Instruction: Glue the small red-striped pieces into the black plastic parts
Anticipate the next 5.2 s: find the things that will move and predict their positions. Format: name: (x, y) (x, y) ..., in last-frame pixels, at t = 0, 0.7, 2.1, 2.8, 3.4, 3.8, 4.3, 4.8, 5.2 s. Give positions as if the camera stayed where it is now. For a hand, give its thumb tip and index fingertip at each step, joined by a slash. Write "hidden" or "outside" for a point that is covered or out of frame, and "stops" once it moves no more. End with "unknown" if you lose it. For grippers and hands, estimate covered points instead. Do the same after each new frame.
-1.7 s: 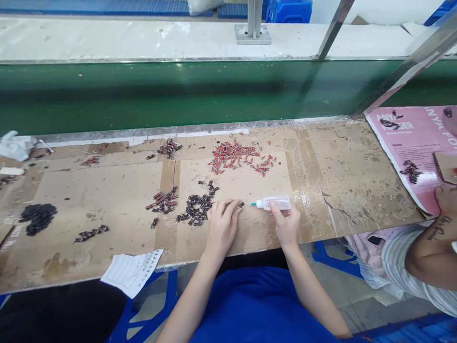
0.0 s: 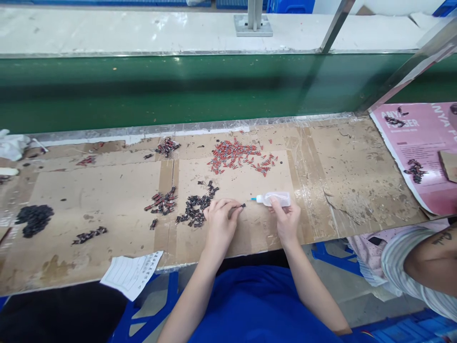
clear glue bottle with teal nozzle: (275, 199) (262, 209) (262, 209) (262, 205) (274, 198) (281, 199) (269, 197) (263, 198) (263, 198)
small black plastic part: (243, 206) (238, 210) (244, 222) (206, 200) hidden hidden hidden hidden hidden
small red-striped piece: hidden (271, 162) (247, 222) (206, 200) hidden hidden hidden hidden hidden
small black plastic part: hidden hidden hidden hidden (208, 176) (239, 202) stops
left hand: (237, 207)/(241, 209) (233, 213)/(235, 211) (246, 225)/(248, 221) (204, 203)/(208, 201) (198, 182)/(211, 179) (235, 201)/(243, 203) (231, 200)/(237, 195) (235, 200)/(237, 197) (235, 199)/(237, 197)
right hand: (269, 198)/(269, 199) (273, 163)/(273, 165) (253, 226)/(242, 229) (255, 205)/(257, 196) (268, 204)/(270, 194) (274, 195)/(276, 199) (266, 192)/(265, 201) (260, 194)/(257, 198) (261, 194)/(259, 201)

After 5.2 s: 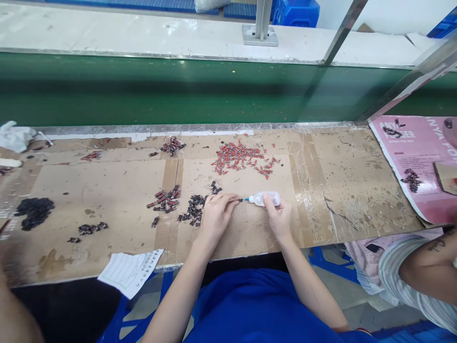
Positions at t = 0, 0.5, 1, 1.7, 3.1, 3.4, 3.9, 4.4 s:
clear glue bottle with teal nozzle: (266, 199) (264, 200) (275, 200) (261, 200) (261, 200) (261, 200) (261, 200) (266, 207)
small black plastic part: (241, 200) (240, 200) (236, 198) (237, 205) (247, 208) (245, 210) (247, 217) (186, 199)
small red-striped piece: hidden hidden hidden (265, 176) (249, 206) (247, 209) (248, 216) (186, 199)
left hand: (237, 200)/(238, 199) (236, 200)/(238, 200) (232, 199)/(235, 198) (231, 205)/(236, 206) (247, 213)/(247, 210) (246, 215)/(248, 212) (249, 221)/(250, 220) (185, 202)/(189, 201)
right hand: (263, 196)/(261, 203) (262, 196)/(259, 203) (267, 202)/(267, 192) (265, 179)/(265, 176) (250, 209)/(250, 209) (246, 212)/(249, 213) (248, 219)/(252, 212) (254, 209)/(259, 196)

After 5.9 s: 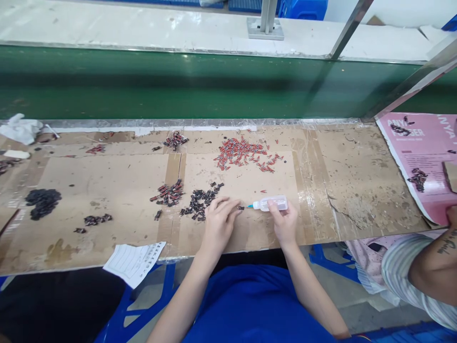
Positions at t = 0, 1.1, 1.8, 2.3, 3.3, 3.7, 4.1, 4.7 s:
clear glue bottle with teal nozzle: (272, 204) (270, 203) (277, 203) (285, 198) stops
small black plastic part: (241, 208) (242, 205) (243, 204) (244, 203) (243, 206) (244, 207) (248, 214) (242, 207)
small red-striped piece: hidden hidden hidden (264, 188) (245, 205) (246, 206) (251, 213) (242, 206)
left hand: (238, 209)/(242, 203) (237, 207)/(240, 205) (236, 206)/(243, 204) (239, 205)/(245, 205) (241, 208)/(245, 207) (243, 210)/(246, 208) (249, 216)/(251, 214) (237, 210)/(239, 208)
right hand: (269, 200)/(269, 204) (266, 200)/(265, 203) (273, 200)/(278, 197) (263, 192)/(262, 191) (245, 205)/(241, 208) (245, 206)/(244, 208) (250, 214)/(252, 210) (249, 209)/(249, 202)

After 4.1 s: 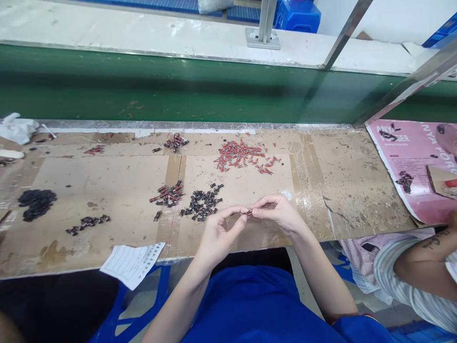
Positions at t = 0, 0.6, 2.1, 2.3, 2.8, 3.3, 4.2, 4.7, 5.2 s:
clear glue bottle with teal nozzle: (283, 197) (283, 197) (280, 195) (281, 200) (274, 202) (273, 202) (275, 202) (273, 190) (269, 186)
small red-striped piece: (250, 212) (242, 206) hidden hidden hidden hidden hidden hidden hidden
small black plastic part: hidden hidden (245, 208) (246, 208) (246, 206) (246, 206) (246, 206) (239, 203) (242, 199)
left hand: (248, 215)/(250, 214) (236, 210)/(239, 208) (234, 206)/(240, 204) (237, 207)/(246, 207) (240, 206)/(245, 208) (240, 207)/(245, 208) (238, 206)/(244, 210) (230, 205)/(235, 206) (238, 201)/(240, 200)
right hand: (249, 213)/(252, 210) (248, 209)/(248, 202) (277, 193)/(276, 198) (278, 196)/(276, 201) (269, 200)/(269, 205) (268, 200)/(267, 204) (271, 199)/(270, 204) (275, 176)/(277, 175) (271, 171)/(270, 170)

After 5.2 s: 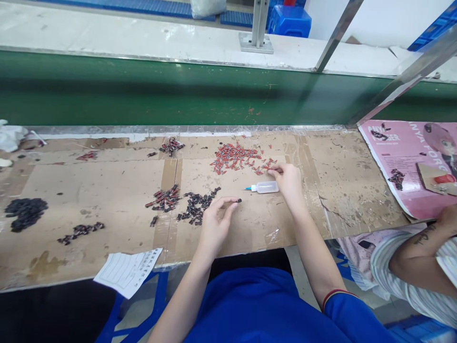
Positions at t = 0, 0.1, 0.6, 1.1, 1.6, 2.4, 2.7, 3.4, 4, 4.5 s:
clear glue bottle with teal nozzle: (266, 188) (266, 188) (266, 188) (266, 188) (266, 188) (266, 188) (262, 187) (267, 190) (286, 201) (277, 209)
small black plastic part: (239, 201) (238, 200) (237, 198) (241, 212) (242, 216) (238, 221) (173, 193) hidden hidden hidden
small red-striped piece: (269, 170) (267, 169) (247, 197) (243, 211) (244, 215) (241, 220) (173, 192) hidden hidden hidden
small black plastic part: hidden hidden hidden hidden hidden hidden hidden (222, 190) (244, 213) (246, 214)
left hand: (235, 203)/(238, 202) (236, 203)/(237, 201) (236, 204)/(237, 201) (239, 217)/(242, 213) (243, 219)/(243, 216) (239, 220)/(239, 220) (177, 197)/(178, 194) (219, 190)/(221, 192) (242, 211)/(242, 215) (239, 215)/(243, 217)
right hand: (267, 172)/(266, 171) (268, 171)/(265, 171) (252, 198)/(248, 199) (244, 212)/(242, 212) (244, 216)/(243, 216) (242, 222)/(239, 221) (252, 200)/(251, 189) (266, 195)/(266, 186) (288, 196)/(282, 200) (273, 207)/(273, 210)

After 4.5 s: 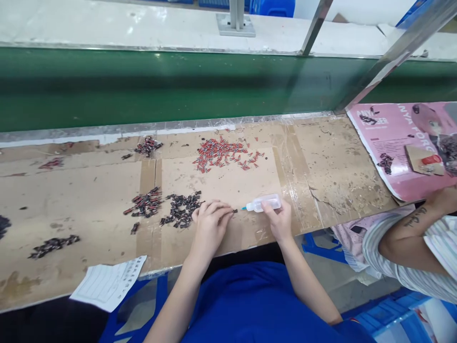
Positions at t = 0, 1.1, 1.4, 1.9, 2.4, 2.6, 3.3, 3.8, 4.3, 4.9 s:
clear glue bottle with teal nozzle: (265, 203) (260, 205) (259, 205) (267, 199) (276, 205) (276, 205) (276, 205) (276, 205) (276, 205) (268, 207)
small black plastic part: (236, 211) (235, 210) (234, 210) (229, 207) (224, 203) (222, 202) (222, 202) (223, 205) (221, 209) hidden
small red-striped piece: hidden hidden hidden hidden (256, 164) (256, 165) (225, 201) (224, 204) (223, 208) hidden
left hand: (229, 212)/(233, 214) (230, 211)/(233, 214) (230, 211)/(233, 214) (223, 209)/(226, 211) (218, 207)/(223, 204) (219, 205)/(221, 201) (221, 206)/(223, 202) (222, 209)/(223, 205) (223, 213)/(224, 208) (129, 205)/(134, 198)
right hand: (262, 201)/(262, 204) (257, 202)/(255, 208) (257, 202)/(255, 207) (263, 190)/(271, 183) (258, 165)/(256, 166) (259, 165)/(256, 167) (229, 203)/(224, 203) (230, 204)/(228, 206) (223, 213)/(228, 204) (260, 216)/(257, 199)

